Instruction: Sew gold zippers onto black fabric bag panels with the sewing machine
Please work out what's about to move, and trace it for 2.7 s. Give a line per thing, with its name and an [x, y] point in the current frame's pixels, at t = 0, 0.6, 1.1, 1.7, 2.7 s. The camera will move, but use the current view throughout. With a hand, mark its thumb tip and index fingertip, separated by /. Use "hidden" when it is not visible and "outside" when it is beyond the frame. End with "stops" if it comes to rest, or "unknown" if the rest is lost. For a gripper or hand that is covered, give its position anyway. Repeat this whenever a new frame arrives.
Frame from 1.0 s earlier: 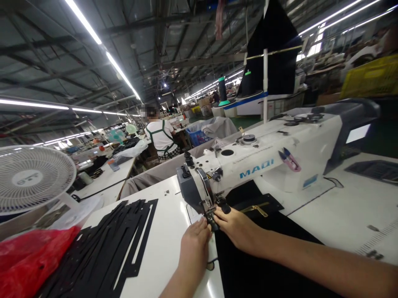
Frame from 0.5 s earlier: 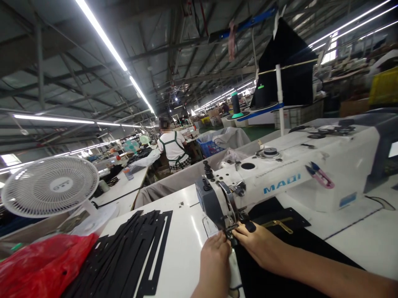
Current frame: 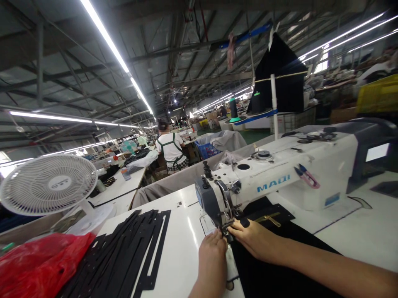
black fabric panel with gold zipper: [274, 265] [276, 260] [278, 265] outside hidden
left hand: [223, 241]/[231, 245] [223, 239]/[230, 239] [223, 239]/[230, 241] outside unknown
right hand: [239, 235]/[228, 234] [237, 232]/[229, 235] [237, 234]/[229, 229] outside/[272, 281] unknown

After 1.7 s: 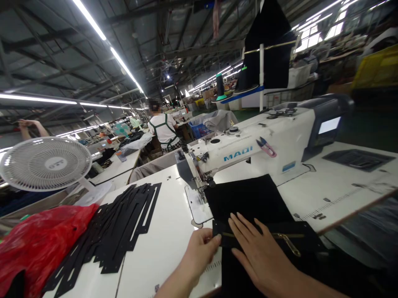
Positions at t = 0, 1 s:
black fabric panel with gold zipper: [258, 236] outside
left hand: [226, 234]/[222, 242] outside
right hand: [235, 243]/[226, 220] outside

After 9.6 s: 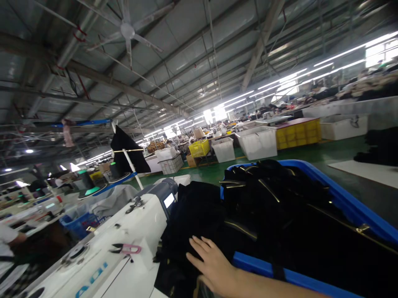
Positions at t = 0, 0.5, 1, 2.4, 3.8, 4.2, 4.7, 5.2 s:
black fabric panel with gold zipper: [193, 232] [185, 255] outside outside outside outside outside outside
right hand: [196, 279]/[186, 253] [181, 240]/[182, 241] outside outside outside outside outside outside/[134, 297]

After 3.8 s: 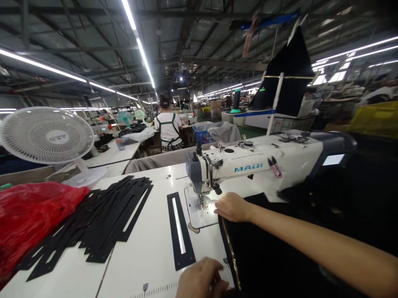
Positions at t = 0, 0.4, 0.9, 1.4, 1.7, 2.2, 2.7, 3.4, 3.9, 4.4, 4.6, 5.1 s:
black fabric panel with gold zipper: [271, 252] [262, 248] [257, 244] [254, 239] [254, 239] [257, 232] [254, 239] [258, 240] [256, 238] [247, 236] [247, 234] [256, 238]
black slotted rectangular strip: [180, 229] [180, 229] [180, 229] [180, 229] [180, 229] [180, 229] [180, 229] [180, 229] [182, 239] [191, 248] [193, 239] [221, 243]
right hand: [214, 208]/[221, 208] [229, 204]/[235, 196] [251, 198]/[257, 201] [253, 193]/[253, 188] [249, 203]/[243, 197] [232, 256]/[227, 241] [241, 200]/[240, 187] [220, 222]/[211, 208] [229, 266]/[218, 222] [220, 221]/[212, 209] [220, 223]/[212, 210] [221, 228]/[210, 211]

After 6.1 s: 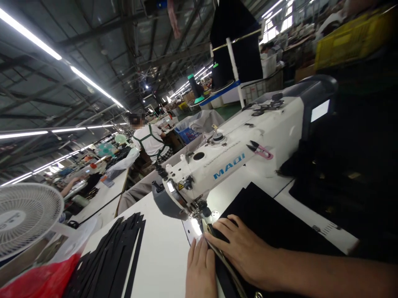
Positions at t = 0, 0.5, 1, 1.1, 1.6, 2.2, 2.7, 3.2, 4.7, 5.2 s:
black fabric panel with gold zipper: [267, 242] [272, 234] [273, 238] [272, 240] [256, 235] [252, 229] [253, 228] [254, 231] [253, 237] [257, 241]
black slotted rectangular strip: [223, 269] [222, 254] [220, 258] [219, 259] [222, 255] [219, 251] [220, 251] [220, 252] [219, 259] [219, 261]
right hand: [227, 257]/[204, 236] [222, 256]/[207, 233] [223, 256]/[207, 232] [224, 256]/[208, 231] [223, 250]/[203, 234] [221, 250]/[202, 233] [219, 248]/[200, 232] [219, 250]/[200, 234] outside unknown

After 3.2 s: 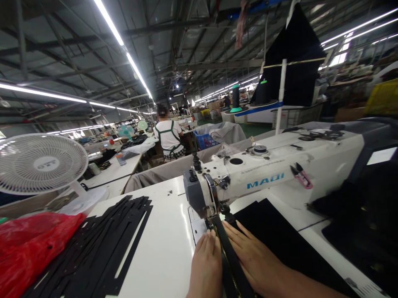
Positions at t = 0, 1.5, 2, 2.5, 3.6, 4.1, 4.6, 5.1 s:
black fabric panel with gold zipper: [274, 252] [272, 259] [278, 264] [268, 236] [256, 224] [256, 225] [257, 226] [260, 227]
black slotted rectangular strip: [229, 260] [228, 266] [230, 269] [221, 235] [215, 227] [213, 220] [215, 225] [218, 232]
left hand: [212, 247]/[221, 237] [222, 274]/[230, 263] [231, 292]/[236, 273] [214, 253]/[224, 247] [205, 254]/[212, 243] [215, 265]/[221, 254] [227, 269]/[234, 269] [211, 267]/[220, 252]
right hand: [230, 258]/[213, 234] outside unknown

